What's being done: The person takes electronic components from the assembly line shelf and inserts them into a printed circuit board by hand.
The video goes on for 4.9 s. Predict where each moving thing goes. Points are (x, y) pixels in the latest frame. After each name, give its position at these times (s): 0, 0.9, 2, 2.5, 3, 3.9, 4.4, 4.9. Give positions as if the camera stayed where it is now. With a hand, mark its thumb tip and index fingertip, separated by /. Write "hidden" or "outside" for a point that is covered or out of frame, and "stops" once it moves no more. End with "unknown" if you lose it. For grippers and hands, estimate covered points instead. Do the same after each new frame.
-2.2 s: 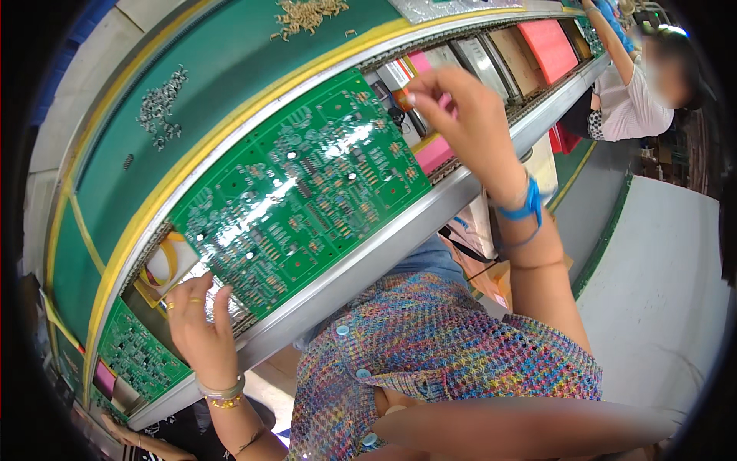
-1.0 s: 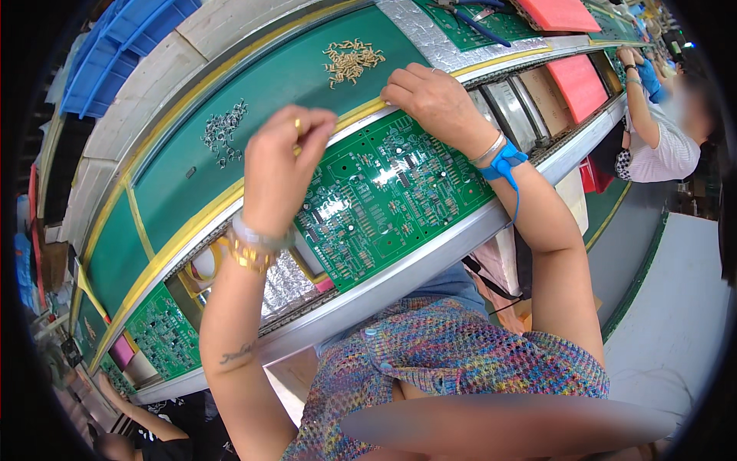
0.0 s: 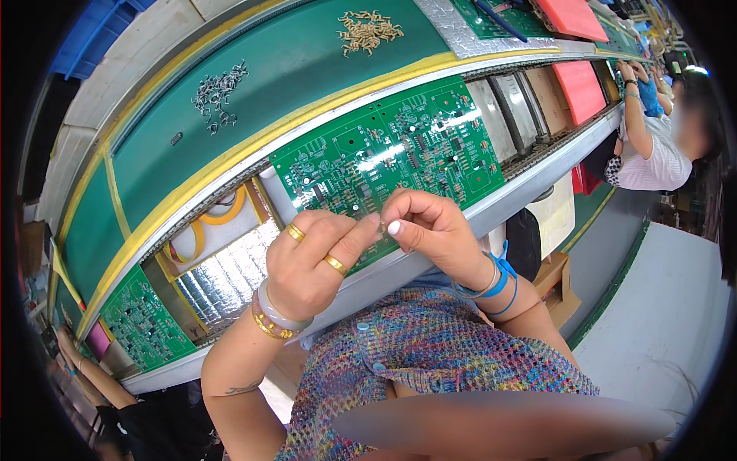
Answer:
small beige resistor: (383, 228) (382, 133) (375, 131) stops
small beige resistor: hidden hidden hidden (387, 216) (380, 224) (391, 160) stops
left hand: (353, 250)/(373, 216) (356, 220)/(358, 208) (362, 224)/(362, 204) (365, 246)/(378, 214) (367, 243)/(373, 212) (366, 228)/(363, 204) (366, 228)/(365, 204) (365, 221)/(362, 202)
right hand: (387, 228)/(380, 226) (398, 134)/(400, 131) (394, 132)/(401, 132) (380, 231)/(384, 226) (385, 225)/(386, 224) (407, 162)/(412, 163) (407, 157)/(415, 160) (392, 50)/(377, 42)

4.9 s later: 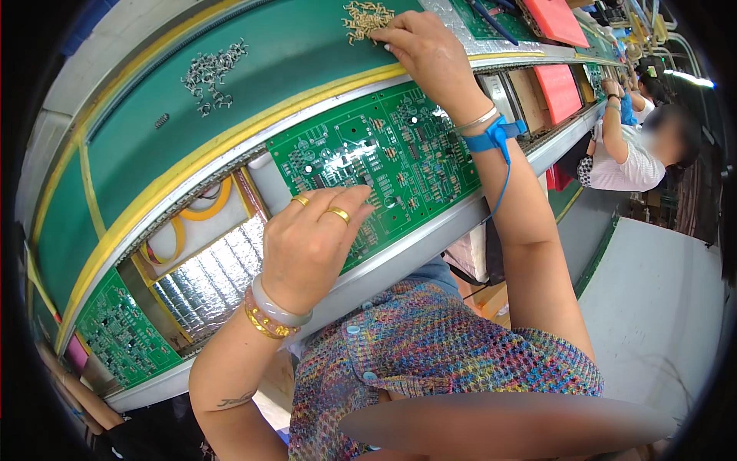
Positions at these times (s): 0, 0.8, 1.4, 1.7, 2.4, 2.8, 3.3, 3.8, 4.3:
small beige resistor: (373, 36) (377, 157) (399, 242) (400, 237) (402, 178) stops
left hand: (366, 212)/(365, 192) (364, 211)/(369, 180) (386, 260)/(396, 236) (387, 254)/(397, 224) unknown
right hand: (395, 42)/(381, 34) (383, 152)/(385, 144) (397, 248)/(390, 248) (400, 235)/(395, 237) (414, 181)/(416, 177) (412, 180)/(417, 181) (416, 173)/(422, 172) (417, 165)/(418, 158) (384, 70)/(382, 62)

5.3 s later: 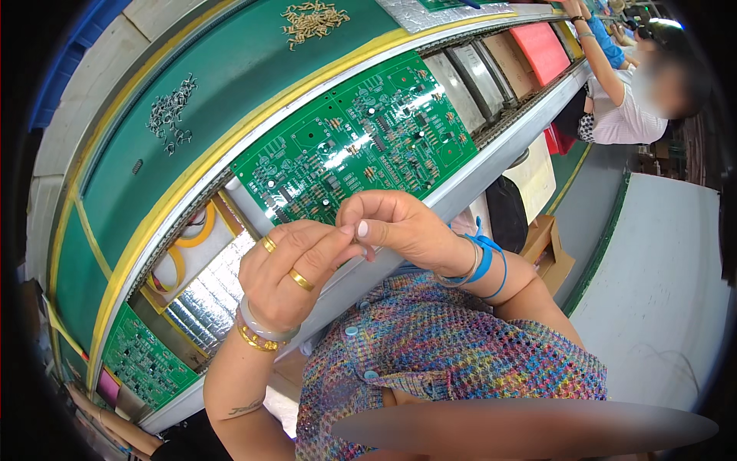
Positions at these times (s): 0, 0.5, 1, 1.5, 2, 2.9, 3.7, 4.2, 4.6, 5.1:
green printed circuit board: (357, 150) (357, 150) (357, 150) (357, 150) (357, 150) (348, 176) (575, 105) stops
green printed circuit board: (145, 357) (145, 357) (145, 357) (145, 357) (145, 357) (145, 357) (153, 314) (263, 226) (271, 227) (271, 227)
black IC chip: (137, 167) (137, 167) (137, 167) (137, 167) (137, 167) (137, 167) (137, 167) (137, 167) (150, 181) (166, 235)
small beige resistor: (354, 233) (361, 245) (393, 195) (391, 197) (389, 196) hidden hidden hidden hidden hidden
left hand: (352, 251)/(351, 227) (360, 261)/(360, 241) (350, 252)/(335, 209) (353, 248)/(338, 207) (355, 245)/(341, 205) (310, 211)/(283, 167) (132, 366)/(128, 369) (154, 214)/(133, 195) (149, 178)/(151, 161) (162, 234)/(179, 201)
right hand: (349, 230)/(348, 240) (365, 244)/(355, 245) (405, 196)/(407, 194) (403, 198)/(407, 196) (400, 195)/(411, 198) (324, 338)/(289, 317) (446, 119)/(446, 96) (295, 231)/(270, 215) (293, 215)/(269, 196) (294, 214)/(269, 193)

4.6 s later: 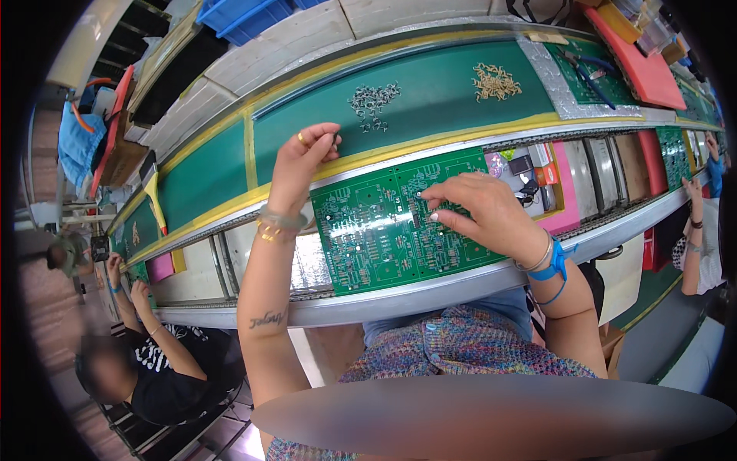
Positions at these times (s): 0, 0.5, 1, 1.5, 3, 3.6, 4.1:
black IC chip: (335, 141) (352, 182) (426, 295) (441, 273) (423, 215) hidden hidden
left hand: (331, 138)/(336, 127) (341, 181)/(362, 167) (425, 290)/(450, 255) (407, 290)/(429, 272) (400, 214)/(412, 212) (395, 209)/(416, 197) (322, 85)/(320, 74)
right hand: (440, 220)/(429, 199) (443, 219)/(433, 195) (441, 296)/(435, 278) (452, 286)/(452, 275) (449, 295)/(447, 279) (453, 290)/(449, 275) (486, 163)/(483, 144)

